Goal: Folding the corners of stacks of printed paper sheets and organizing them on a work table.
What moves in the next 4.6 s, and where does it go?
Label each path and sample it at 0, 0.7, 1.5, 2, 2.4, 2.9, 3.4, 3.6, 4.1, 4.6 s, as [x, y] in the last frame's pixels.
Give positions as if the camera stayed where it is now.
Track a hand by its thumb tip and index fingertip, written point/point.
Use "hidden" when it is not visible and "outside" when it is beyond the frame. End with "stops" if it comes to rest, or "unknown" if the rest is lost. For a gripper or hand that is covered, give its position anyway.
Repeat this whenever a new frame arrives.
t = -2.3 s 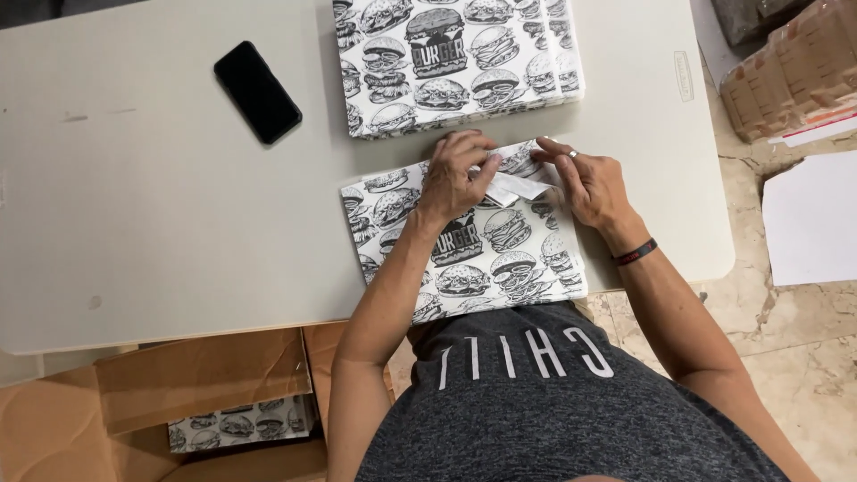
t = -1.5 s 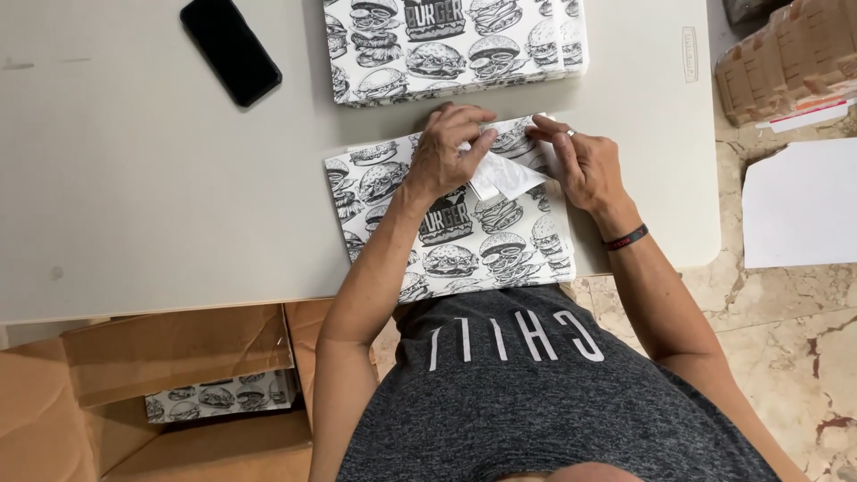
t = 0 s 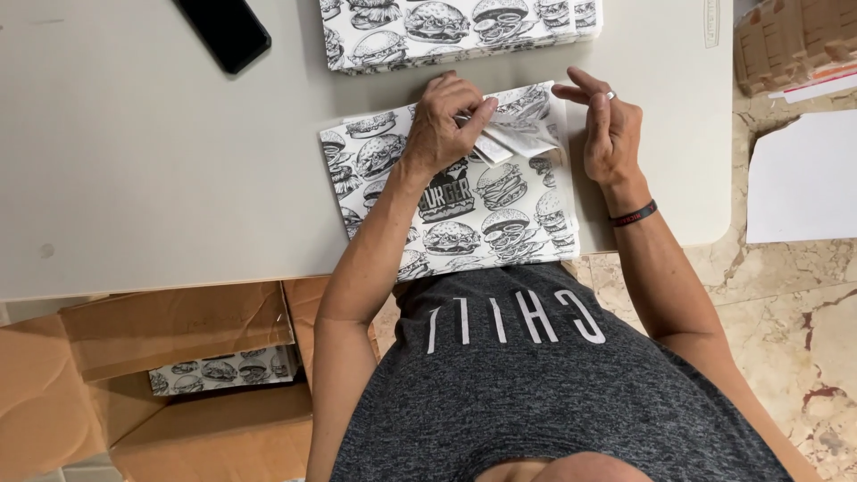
left hand: [494, 105]/[483, 119] [495, 106]/[486, 114] [492, 106]/[487, 114] [493, 106]/[490, 112] [491, 105]/[485, 113] [493, 106]/[489, 114] [487, 109]/[484, 115] [480, 119]/[485, 127] [492, 105]/[492, 109] [490, 108]/[494, 119]
right hand: [600, 97]/[573, 71] [596, 99]/[571, 71] [591, 99]/[566, 72] [570, 103]/[548, 85] [598, 96]/[571, 70] [570, 111]/[543, 92] [577, 100]/[554, 83] [575, 98]/[550, 89] [582, 107]/[553, 85] [541, 110]/[559, 118]

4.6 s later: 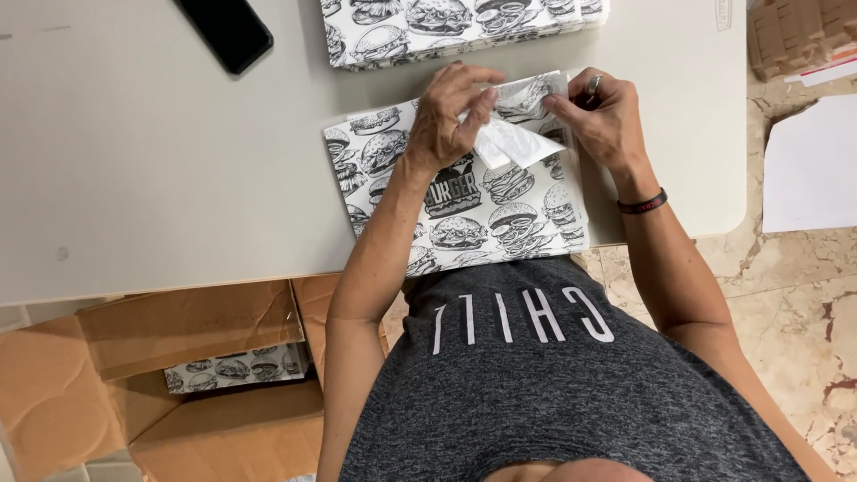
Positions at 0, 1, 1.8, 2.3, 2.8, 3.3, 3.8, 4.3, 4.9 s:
left hand: [493, 100]/[498, 112] [491, 102]/[499, 109] [491, 91]/[503, 77] [489, 90]/[488, 96] [485, 87]/[493, 99] [451, 90]/[470, 62] [361, 180]/[340, 142] [477, 111]/[478, 61] [455, 86]/[461, 122]
right hand: [546, 100]/[565, 109] [550, 109]/[555, 123] [555, 106]/[527, 86] [608, 85]/[568, 64] [567, 100]/[538, 85] [537, 140]/[544, 113] [534, 113]/[535, 107] [542, 123]/[535, 108] [555, 80]/[531, 87]

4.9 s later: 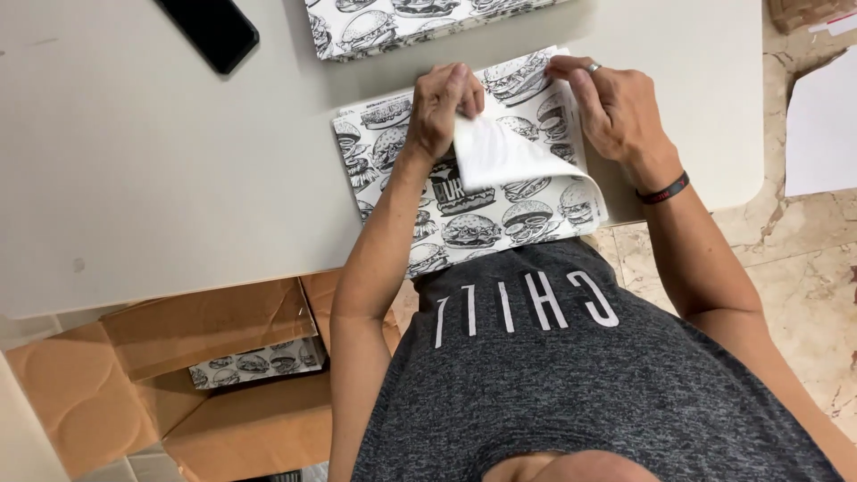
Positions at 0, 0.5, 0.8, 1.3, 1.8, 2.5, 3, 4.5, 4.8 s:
left hand: [463, 77]/[470, 113] [504, 89]/[489, 90] [490, 86]/[487, 118] [513, 98]/[498, 65] [508, 90]/[493, 105] [511, 94]/[505, 81] [510, 90]/[496, 96] [497, 92]/[504, 90] [507, 88]/[505, 85]
right hand: [576, 71]/[548, 75] [580, 85]/[544, 72] [582, 70]/[549, 69] [603, 64]/[568, 41] [573, 74]/[551, 54] [535, 77]/[554, 79] [538, 73]/[549, 81] [544, 71]/[553, 77] [540, 80]/[558, 82]

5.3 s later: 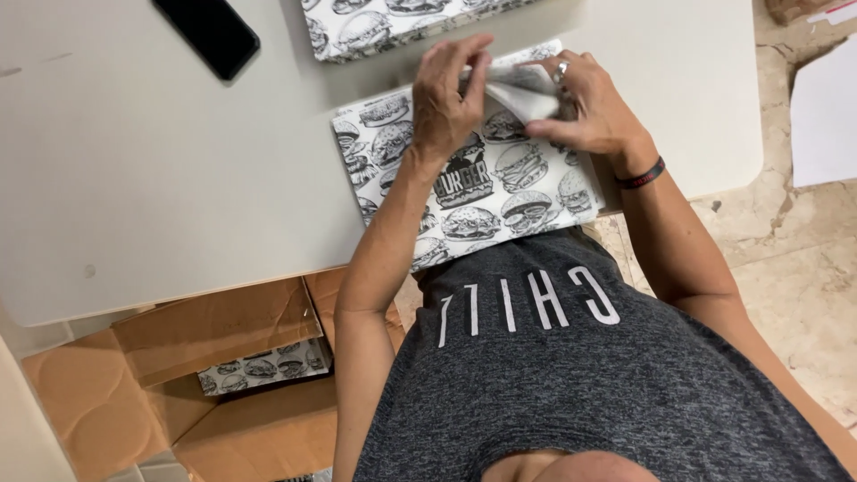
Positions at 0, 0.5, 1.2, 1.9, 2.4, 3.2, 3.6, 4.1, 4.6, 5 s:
left hand: [484, 60]/[487, 42] [769, 278]/[813, 223] [808, 363]/[792, 355] [465, 72]/[496, 87] [496, 83]/[483, 101] [484, 76]/[480, 110] [498, 90]/[483, 101] [502, 90]/[495, 55] [486, 79]/[489, 90] [496, 83]/[481, 105]
right hand: [533, 128]/[521, 72] [536, 90]/[546, 94] [537, 93]/[540, 92] [544, 101]/[534, 90] [566, 76]/[538, 66] [575, 45]/[554, 48] [579, 64]/[551, 43] [548, 69]/[553, 73] [591, 47]/[550, 56] [562, 69]/[530, 67]

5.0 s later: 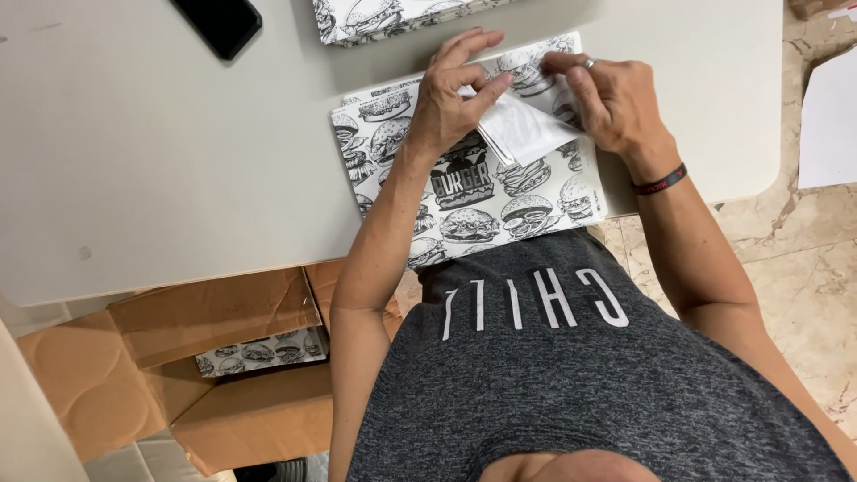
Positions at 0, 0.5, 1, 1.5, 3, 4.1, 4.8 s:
left hand: [505, 80]/[488, 101] [504, 84]/[491, 95] [508, 80]/[495, 97] [503, 71]/[492, 99] [500, 69]/[488, 101] [500, 67]/[490, 54] [499, 71]/[486, 88]
right hand: [575, 75]/[542, 67] [602, 43]/[573, 32] [582, 62]/[550, 50] [593, 42]/[560, 38] [602, 42]/[567, 40] [614, 46]/[575, 35] [598, 59]/[562, 47]

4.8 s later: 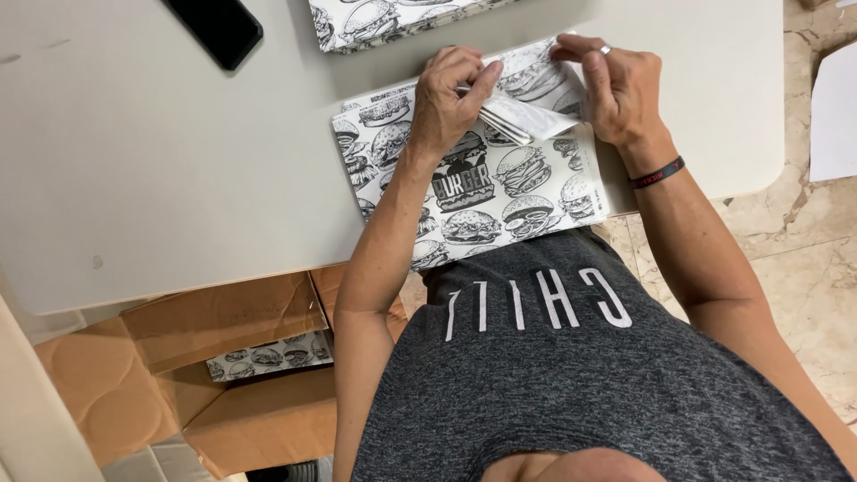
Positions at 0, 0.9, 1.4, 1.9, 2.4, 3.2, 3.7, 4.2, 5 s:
left hand: [495, 72]/[483, 90] [495, 72]/[481, 91] [498, 70]/[484, 98] [487, 65]/[483, 62] [494, 70]/[480, 93] [494, 71]/[484, 91] [496, 70]/[486, 99] [489, 69]/[481, 78] [494, 68]/[482, 62]
right hand: [593, 58]/[557, 46] [611, 47]/[573, 31] [589, 45]/[556, 45] [619, 38]/[576, 32] [583, 62]/[550, 52] [581, 65]/[548, 55] [602, 39]/[565, 40] [615, 44]/[572, 33] [616, 47]/[573, 37]

